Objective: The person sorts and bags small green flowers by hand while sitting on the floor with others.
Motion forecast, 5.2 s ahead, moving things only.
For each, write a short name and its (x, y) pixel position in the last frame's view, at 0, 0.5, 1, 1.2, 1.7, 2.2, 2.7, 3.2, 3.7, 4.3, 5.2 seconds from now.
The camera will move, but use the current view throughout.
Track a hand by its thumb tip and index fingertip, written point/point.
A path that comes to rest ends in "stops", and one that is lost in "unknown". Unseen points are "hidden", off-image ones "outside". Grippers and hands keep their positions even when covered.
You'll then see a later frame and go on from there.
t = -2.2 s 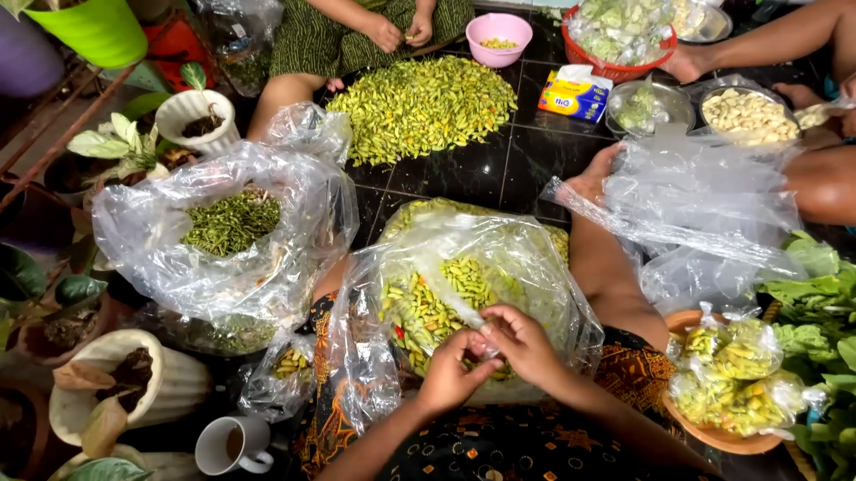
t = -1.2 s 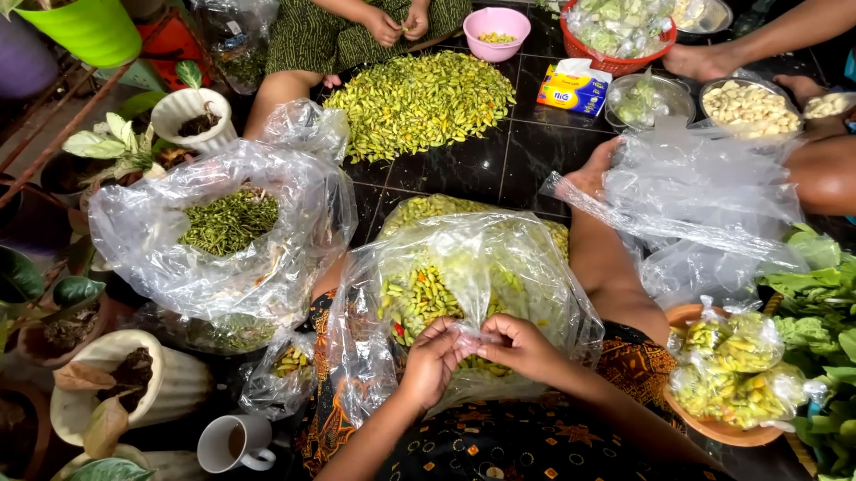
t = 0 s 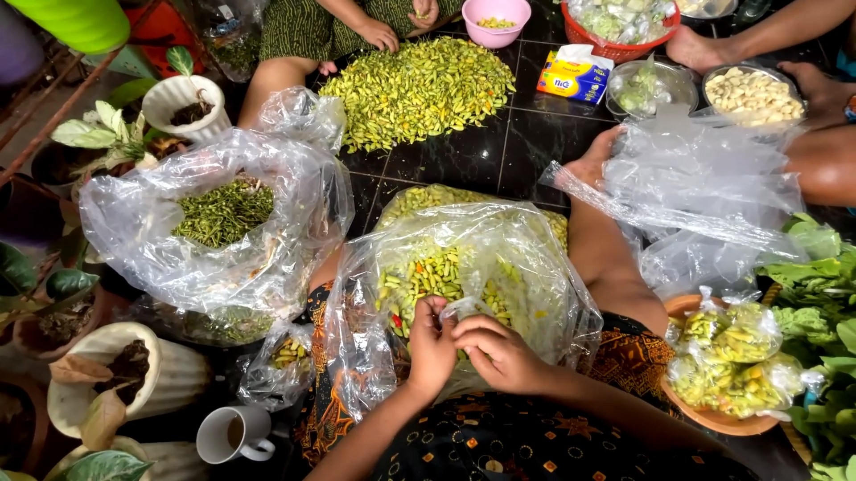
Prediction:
small clear plastic bag: (468, 291) (468, 293) (472, 305) (476, 303) (481, 313) (495, 330) (599, 226) (546, 195) stops
left hand: (449, 317)/(447, 303) (481, 339)/(484, 323) (482, 333)/(485, 324) (498, 349)/(502, 328) (454, 307)/(457, 292) (453, 319)/(459, 319) (459, 326)/(458, 300) (466, 342)/(472, 331) (473, 342)/(480, 344) (474, 338)/(481, 334) (467, 342)/(467, 334)
right hand: (467, 347)/(456, 344) (485, 336)/(477, 331) (484, 321)/(475, 299) (488, 318)/(476, 296) (493, 332)/(483, 298) (555, 311)/(551, 296) (654, 251)/(657, 248) (604, 262)/(624, 249) (670, 276)/(669, 264) (683, 264)/(691, 251) (507, 325)/(504, 316)

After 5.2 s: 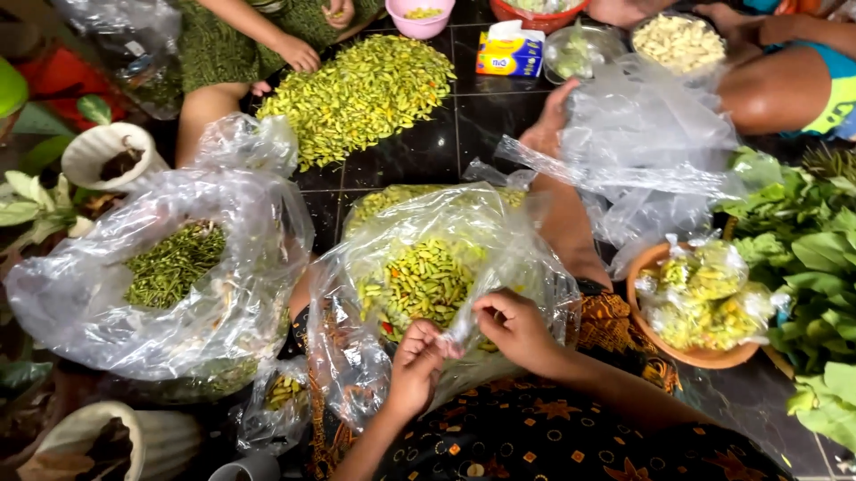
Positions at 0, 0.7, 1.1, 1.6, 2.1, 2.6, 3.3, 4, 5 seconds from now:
small clear plastic bag: (484, 291) (439, 321) (433, 313) (437, 311) (416, 303) (438, 348) (389, 324) (396, 322) (428, 311)
left hand: (443, 345)/(440, 337) (454, 350)/(456, 337) (451, 349)/(448, 344) (457, 349)/(448, 327) (426, 318)/(432, 313) (449, 346)/(431, 298) (409, 327)/(369, 289) (410, 324)/(382, 289) (449, 321)/(423, 283)
right hand: (479, 318)/(474, 311) (469, 320)/(465, 326) (466, 327)/(468, 336) (473, 318)/(474, 327) (453, 331)/(437, 325) (449, 354)/(446, 361) (424, 335)/(425, 303) (445, 343)/(428, 311) (420, 314)/(406, 294)

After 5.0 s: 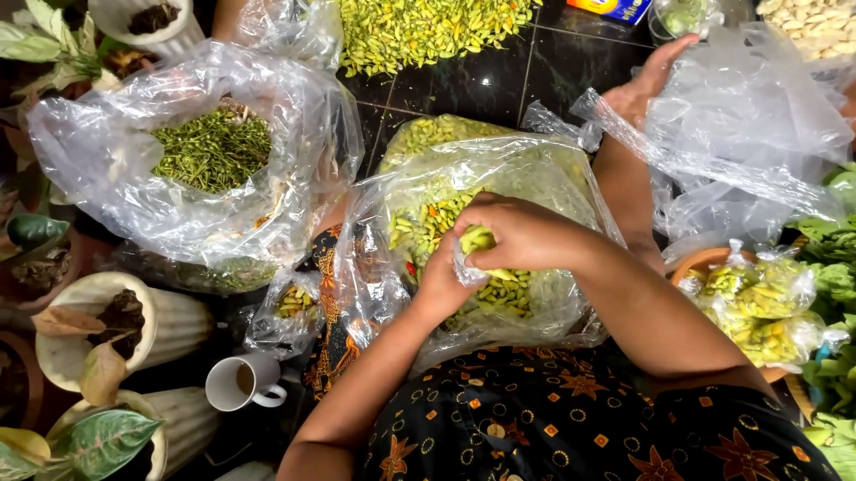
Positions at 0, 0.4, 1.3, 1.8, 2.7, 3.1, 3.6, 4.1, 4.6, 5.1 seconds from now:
small clear plastic bag: (469, 259) (473, 256) (452, 255) (459, 260) (454, 259) (452, 262) (460, 264) (460, 264) (477, 255) (470, 269)
left hand: (489, 275)/(470, 229) (493, 275)/(468, 224) (475, 266)/(441, 215) (483, 275)/(449, 217) (478, 275)/(434, 213) (475, 275)/(435, 217) (480, 280)/(445, 219) (480, 280)/(441, 219) (466, 273)/(452, 225) (469, 270)/(464, 235)
right hand: (474, 261)/(461, 238) (500, 216)/(479, 214) (504, 301)/(461, 279) (513, 243)/(491, 225) (491, 261)/(477, 236) (505, 294)/(484, 291) (504, 247)/(485, 226) (487, 232)/(479, 227) (530, 204)/(534, 185) (488, 257)/(475, 260)

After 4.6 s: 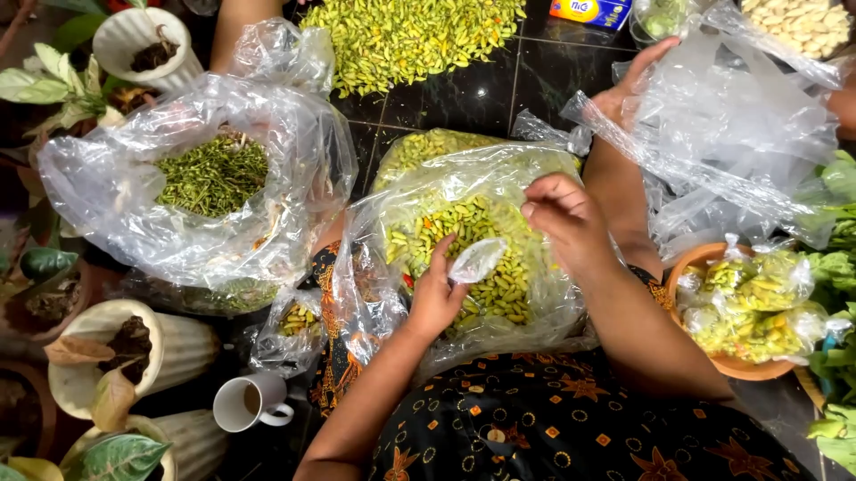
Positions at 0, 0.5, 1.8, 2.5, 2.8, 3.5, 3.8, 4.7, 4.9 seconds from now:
small clear plastic bag: (476, 262) (470, 276) (489, 293) (496, 297) (485, 293) (472, 278) (471, 284) (473, 306) (501, 307)
left hand: (467, 281)/(451, 235) (469, 278)/(463, 244) (477, 291)/(468, 289) (478, 275)/(479, 266) (466, 270)/(473, 266) (473, 281)/(475, 278) (476, 288)/(478, 286) (471, 290)/(479, 269) (480, 290)/(491, 268)
right hand: (523, 209)/(527, 191) (486, 263)/(473, 267) (516, 288)/(499, 281) (501, 264)/(492, 266) (482, 268)/(484, 256) (478, 281)/(480, 269) (482, 272)/(477, 268) (478, 298)/(477, 297) (498, 291)/(496, 294)

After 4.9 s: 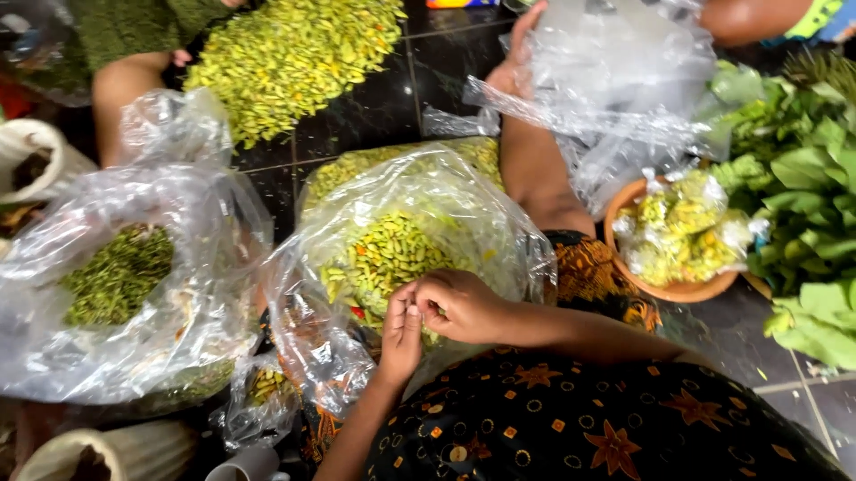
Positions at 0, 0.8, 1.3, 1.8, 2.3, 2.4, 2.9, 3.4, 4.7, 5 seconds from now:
small clear plastic bag: (431, 318) (558, 276) (609, 226) stops
small clear plastic bag: hidden hidden hidden hidden (492, 221) (485, 223) (446, 261) (418, 248) (394, 266) (379, 270)
left hand: (413, 304)/(419, 279) (478, 324)/(463, 275) (467, 323)/(457, 289) (454, 320)/(448, 291) (435, 309)/(437, 303) (415, 307)/(415, 302) (382, 305)/(385, 305) (391, 311)/(395, 309) (385, 299)/(386, 296) (392, 302)/(397, 302)
right hand: (423, 303)/(419, 308) (607, 248)/(615, 259) (624, 200)/(626, 191) (559, 179)/(556, 175) (434, 315)/(434, 297) (437, 296)/(430, 288) (426, 308)/(420, 314) (412, 303)/(409, 300) (398, 318)/(384, 324) (419, 300)/(409, 300)

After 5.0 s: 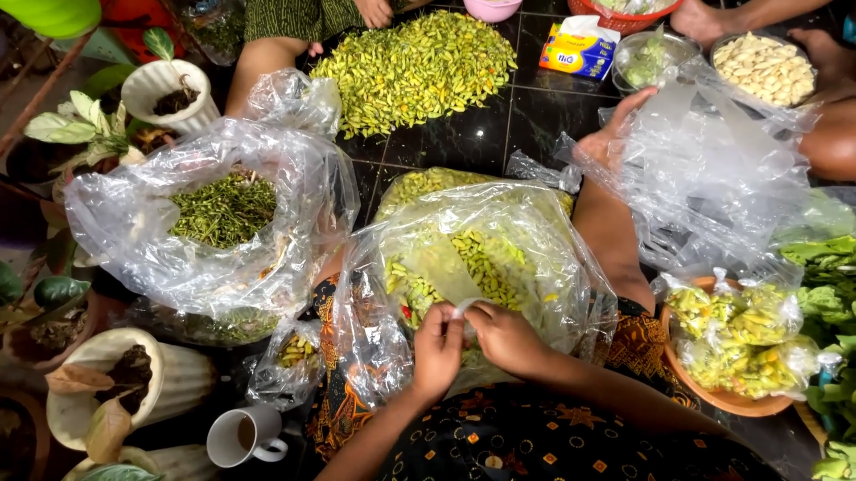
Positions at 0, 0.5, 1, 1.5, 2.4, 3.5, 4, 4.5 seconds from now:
small clear plastic bag: (452, 281) (462, 331) (448, 322) (450, 327) (442, 320) (431, 296) (459, 297) (448, 299)
handful of green flower buds: hidden hidden hidden hidden hidden (498, 279) (463, 272) (448, 294)
left hand: (458, 313)/(462, 315) (462, 340)/(466, 277) (457, 328)/(436, 292) (453, 326)/(440, 297) (447, 326)/(429, 295) (445, 308)/(415, 265) (481, 303)/(449, 252) (479, 316)/(425, 251)
right hand: (479, 321)/(469, 318) (476, 338)/(465, 332) (445, 312)/(453, 258) (460, 307)/(466, 289) (510, 352)/(491, 315) (504, 305)/(488, 289) (467, 297)/(450, 281) (476, 300)/(464, 284)

